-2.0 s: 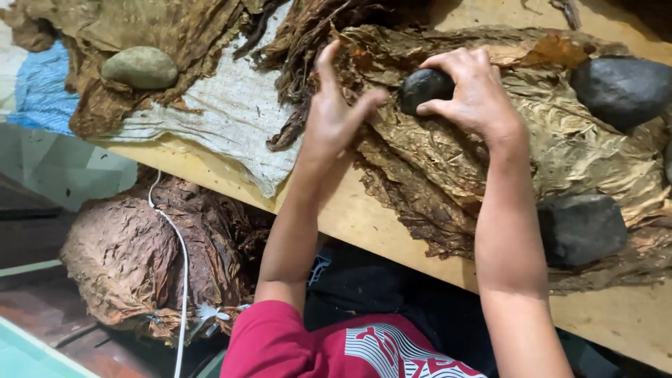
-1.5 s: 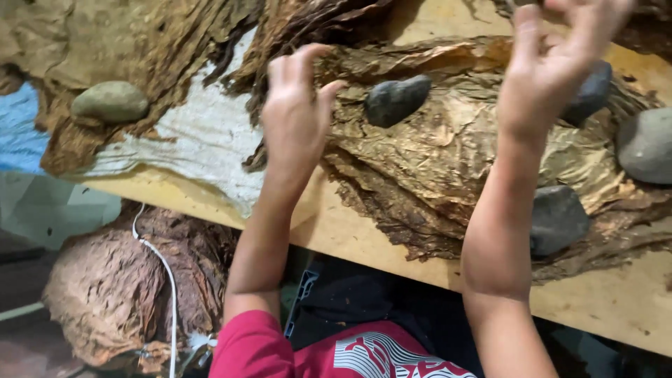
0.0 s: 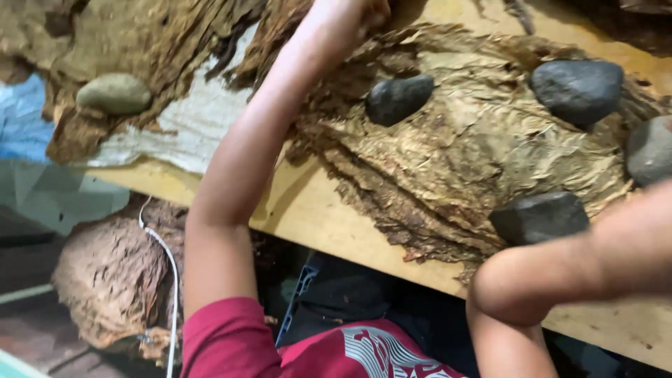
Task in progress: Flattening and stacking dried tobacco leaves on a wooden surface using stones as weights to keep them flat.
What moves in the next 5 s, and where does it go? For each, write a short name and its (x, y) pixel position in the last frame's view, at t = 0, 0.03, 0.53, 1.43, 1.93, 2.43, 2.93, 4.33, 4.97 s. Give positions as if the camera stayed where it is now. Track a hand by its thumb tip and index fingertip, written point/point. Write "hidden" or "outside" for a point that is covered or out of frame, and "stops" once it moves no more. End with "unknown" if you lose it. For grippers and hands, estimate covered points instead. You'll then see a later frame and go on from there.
left hand: (370, 27)/(376, 29) (367, 34)/(376, 37) (348, 73)/(360, 45) (349, 121)/(342, 105) (353, 136)/(319, 111) (321, 117)/(299, 95) (337, 63)/(324, 58) (382, 54)/(379, 43) (375, 40)/(373, 32)

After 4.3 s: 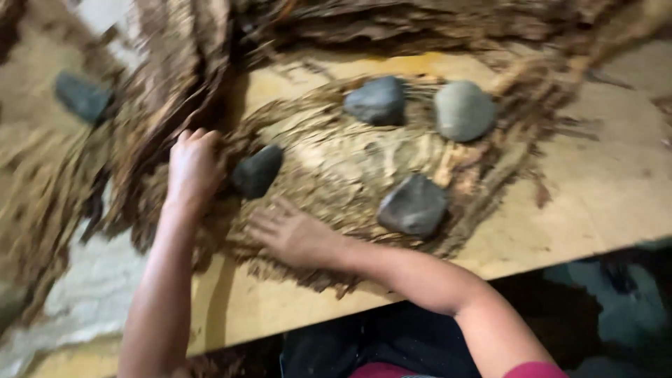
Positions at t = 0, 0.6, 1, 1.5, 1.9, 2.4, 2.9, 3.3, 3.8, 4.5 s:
small dark oblong stone: (257, 171) (257, 171) (257, 171) (257, 171) (257, 171) (257, 171) (268, 158) (266, 159) stops
left hand: (229, 152)/(222, 146) (220, 144)/(213, 140) (226, 154)/(220, 146) (231, 182)/(228, 160) (233, 181)/(228, 159) (233, 181)/(228, 160) (285, 176)/(274, 147) (282, 176)/(281, 152) (280, 175)/(279, 155) (280, 178)/(280, 158)
right hand: (258, 252)/(244, 230) (260, 261)/(241, 229) (262, 267)/(242, 232) (261, 272)/(236, 234) (263, 274)/(237, 237) (261, 274)/(235, 228) (260, 270)/(265, 241) (259, 267)/(264, 241) (323, 318)/(325, 331) (398, 322)/(469, 295)

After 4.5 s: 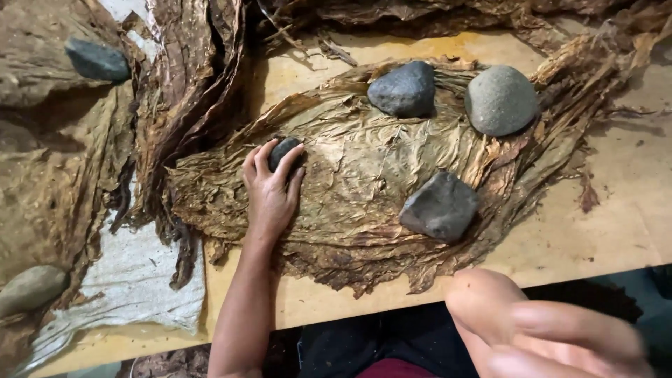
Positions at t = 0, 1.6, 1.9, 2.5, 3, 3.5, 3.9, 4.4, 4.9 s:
small dark oblong stone: (285, 154) (280, 154) (276, 154) (278, 154) (278, 155) (244, 183) stops
large tan tobacco leaf with orange edge: hidden outside outside outside (304, 15) (280, 87) (260, 147) (293, 141) (282, 137)
left hand: (302, 170)/(302, 149) (301, 170)/(302, 157) (299, 169)/(299, 157) (301, 171)/(302, 158) (304, 168)/(304, 155) (292, 171)/(287, 128) (268, 148)/(264, 132) (282, 152)/(279, 140) (289, 160)/(269, 136)
right hand: (426, 342)/(512, 323) outside outside outside outside outside (368, 254)/(342, 258) (312, 178)/(320, 129) (310, 133)/(302, 124)

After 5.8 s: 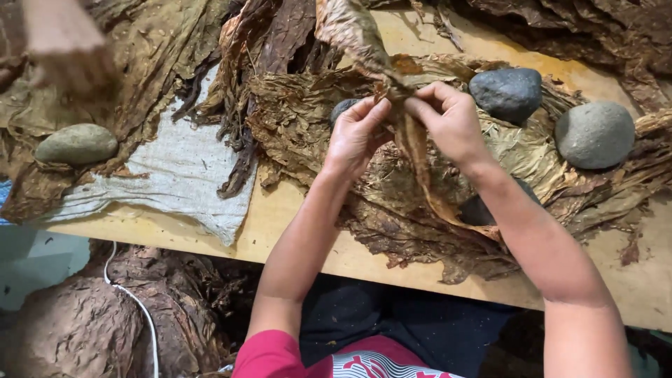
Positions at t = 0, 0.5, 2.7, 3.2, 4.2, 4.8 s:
large tan tobacco leaf with orange edge: (395, 92) (415, 119) outside (477, 110) (461, 193) (449, 141)
left hand: (389, 102)/(389, 100) (340, 91)/(348, 96) (447, 101)/(475, 88) (394, 86)/(349, 75) (274, 169)/(272, 138) (400, 119)/(389, 75)
right hand: (401, 104)/(404, 102) (490, 70)/(474, 76) outside (479, 173)/(479, 164) (620, 123)/(611, 95) (482, 185)/(485, 161)

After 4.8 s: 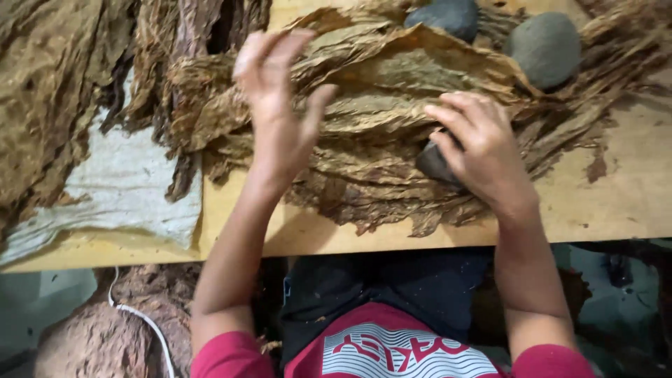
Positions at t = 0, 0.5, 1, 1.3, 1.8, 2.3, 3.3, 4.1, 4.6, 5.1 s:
large tan tobacco leaf with orange edge: (388, 94) (396, 83) (371, 65) (383, 67) (383, 66) (411, 61) (403, 112) (423, 102) (410, 100) (385, 104)
left hand: (328, 82)/(296, 36) (341, 46)/(331, 53) outside outside outside unknown
right hand: (431, 133)/(427, 107) (424, 127)/(407, 101) (436, 124)/(425, 123) (448, 148)/(433, 139) (463, 149)/(466, 141) (481, 191)/(487, 195) (504, 167)/(518, 145) (518, 121)/(552, 96) (527, 134)/(543, 123) (530, 128)/(544, 115)

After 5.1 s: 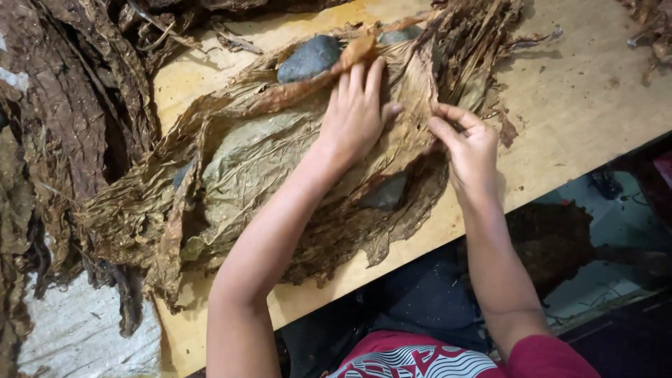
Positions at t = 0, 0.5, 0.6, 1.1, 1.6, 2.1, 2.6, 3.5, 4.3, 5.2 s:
round light grey stone: (405, 42) (405, 42) (412, 50) (427, 28) (466, 12) (412, 54) (421, 38) (406, 72) stops
large tan tobacco leaf with orange edge: (294, 152) (285, 147) (285, 149) (283, 147) (287, 145) (287, 148) (289, 151) (294, 159) (281, 167) (281, 168)
left hand: (401, 98)/(379, 59) (411, 125)/(371, 60) (412, 127)/(371, 60) (386, 115)/(355, 55) (427, 117)/(384, 55) (422, 113)/(387, 72) (428, 126)/(377, 44) (261, 135)/(268, 105) (184, 108)/(183, 107) (353, 209)/(377, 182)
right hand: (426, 123)/(433, 106) (436, 86)/(435, 73) (427, 83)/(441, 49) (412, 59)/outside (459, 50)/outside (400, 80)/(427, 20) (413, 63)/(446, 6) (402, 154)/(404, 132) (393, 205)/(363, 198) (399, 168)/(392, 155)

